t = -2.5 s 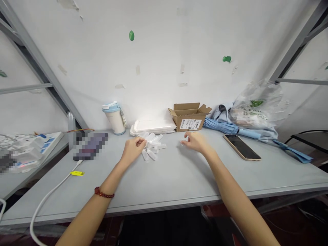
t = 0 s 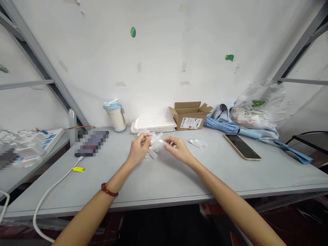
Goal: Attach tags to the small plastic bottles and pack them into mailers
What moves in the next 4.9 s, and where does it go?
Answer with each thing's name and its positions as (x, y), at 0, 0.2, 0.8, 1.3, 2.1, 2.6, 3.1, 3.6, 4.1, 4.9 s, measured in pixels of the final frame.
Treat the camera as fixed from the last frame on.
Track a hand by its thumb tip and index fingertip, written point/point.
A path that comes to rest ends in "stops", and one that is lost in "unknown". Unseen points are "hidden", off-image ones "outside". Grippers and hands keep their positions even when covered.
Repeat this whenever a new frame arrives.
left hand: (151, 138)/(152, 138) (154, 140)/(153, 143) (155, 140)/(155, 143) (156, 142)/(156, 144) (157, 141)/(157, 145) (156, 141)/(156, 143) (155, 139)/(155, 146) (156, 140)/(156, 146) (155, 139)/(156, 145) (156, 143)/(156, 150)
right hand: (164, 145)/(161, 144) (164, 144)/(161, 144) (167, 140)/(163, 143) (168, 138)/(165, 142) (170, 137)/(167, 142) (168, 138)/(166, 144) (167, 139)/(164, 143) (166, 140)/(163, 143) (165, 140)/(162, 142) (165, 141)/(164, 147)

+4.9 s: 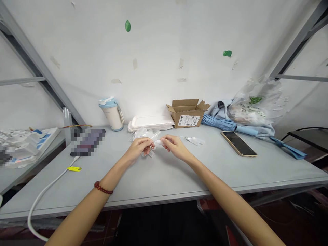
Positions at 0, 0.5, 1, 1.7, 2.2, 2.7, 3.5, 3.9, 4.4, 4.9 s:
small translucent plastic bottle: (192, 141) (192, 141) (192, 141) (192, 141) (192, 141) (192, 141) (190, 139) (190, 139) (186, 137) (165, 137)
left hand: (153, 141)/(153, 148) (153, 142)/(154, 149) (154, 143)/(154, 149) (151, 142)/(151, 147) (155, 142)/(155, 148) (154, 141)/(154, 147) (138, 132)/(138, 134) (141, 135)/(140, 135) (142, 136)/(143, 135) (147, 138)/(148, 133)
right hand: (162, 139)/(162, 145) (161, 140)/(161, 146) (160, 141)/(158, 146) (161, 137)/(160, 143) (160, 139)/(160, 145) (160, 139)/(160, 145) (189, 136)/(189, 132) (194, 138)/(194, 135) (191, 140)/(188, 140) (166, 140)/(164, 142)

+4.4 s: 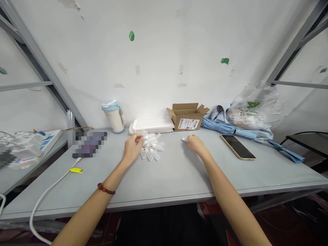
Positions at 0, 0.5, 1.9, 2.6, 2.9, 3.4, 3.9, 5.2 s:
small translucent plastic bottle: (186, 140) (166, 140) (161, 142) (160, 142) (160, 143) (160, 148) stops
left hand: (143, 138)/(143, 137) (148, 140)/(149, 136) (153, 142)/(156, 142) (154, 142)/(156, 142) (153, 142)/(156, 143) (155, 148)/(159, 151) (156, 150)/(158, 154) (156, 145)/(154, 151)
right hand: (191, 143)/(188, 143) (166, 143)/(165, 145) (163, 141)/(166, 147) (163, 141)/(166, 148) (162, 141)/(166, 148) (162, 145)/(165, 152) (162, 146)/(163, 152) (162, 143)/(165, 150)

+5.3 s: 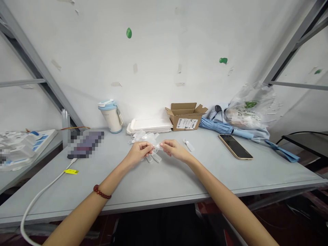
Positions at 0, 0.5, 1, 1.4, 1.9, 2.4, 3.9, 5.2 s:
small translucent plastic bottle: (189, 145) (189, 145) (189, 145) (187, 144) (185, 142) (183, 141) (162, 145) (162, 144)
left hand: (155, 146)/(152, 153) (154, 148)/(152, 154) (151, 143)/(149, 148) (138, 137)/(138, 142) (137, 137)/(137, 135) (140, 138)/(141, 136) (157, 148)/(156, 151) (157, 147)/(156, 151)
right hand: (160, 144)/(164, 150) (159, 145)/(165, 151) (163, 139)/(165, 146) (179, 137)/(181, 135) (184, 141)/(186, 137) (185, 144)/(183, 141) (164, 142)/(166, 147) (165, 141)/(167, 147)

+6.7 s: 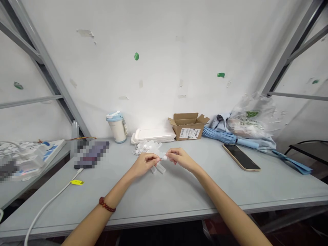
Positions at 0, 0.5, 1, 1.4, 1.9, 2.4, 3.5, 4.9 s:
white bubble mailer: (155, 134) (155, 134) (155, 134) (155, 134) (155, 134) (155, 134) (155, 134) (149, 141)
left hand: (161, 159)/(160, 164) (161, 160)/(159, 166) (158, 158)/(160, 163) (158, 156)/(158, 162) (157, 155)/(155, 163) (159, 156)/(154, 164) (145, 150)/(141, 157) (130, 141)/(130, 142)
right hand: (167, 154)/(169, 159) (164, 156)/(166, 162) (164, 155)/(167, 162) (164, 154)/(168, 161) (163, 154)/(164, 159) (162, 155)/(162, 159) (169, 146)/(167, 145) (166, 149)/(162, 149)

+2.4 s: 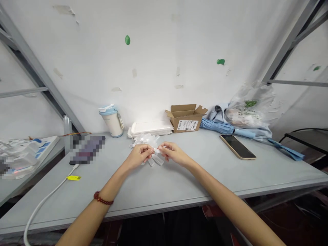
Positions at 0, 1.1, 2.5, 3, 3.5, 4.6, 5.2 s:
white bubble mailer: (152, 127) (152, 127) (145, 134) (173, 148) (183, 145) stops
left hand: (156, 149)/(152, 156) (142, 143)/(138, 151) (126, 134)/(126, 136) (152, 147)/(148, 156) (144, 141)/(144, 147) (136, 137)/(137, 140) (140, 141)/(141, 140)
right hand: (159, 148)/(160, 152) (167, 138)/(164, 138) (164, 141)/(159, 142) (158, 158)/(157, 135) (168, 143)/(163, 136) (168, 145)/(166, 129) (167, 143)/(167, 129)

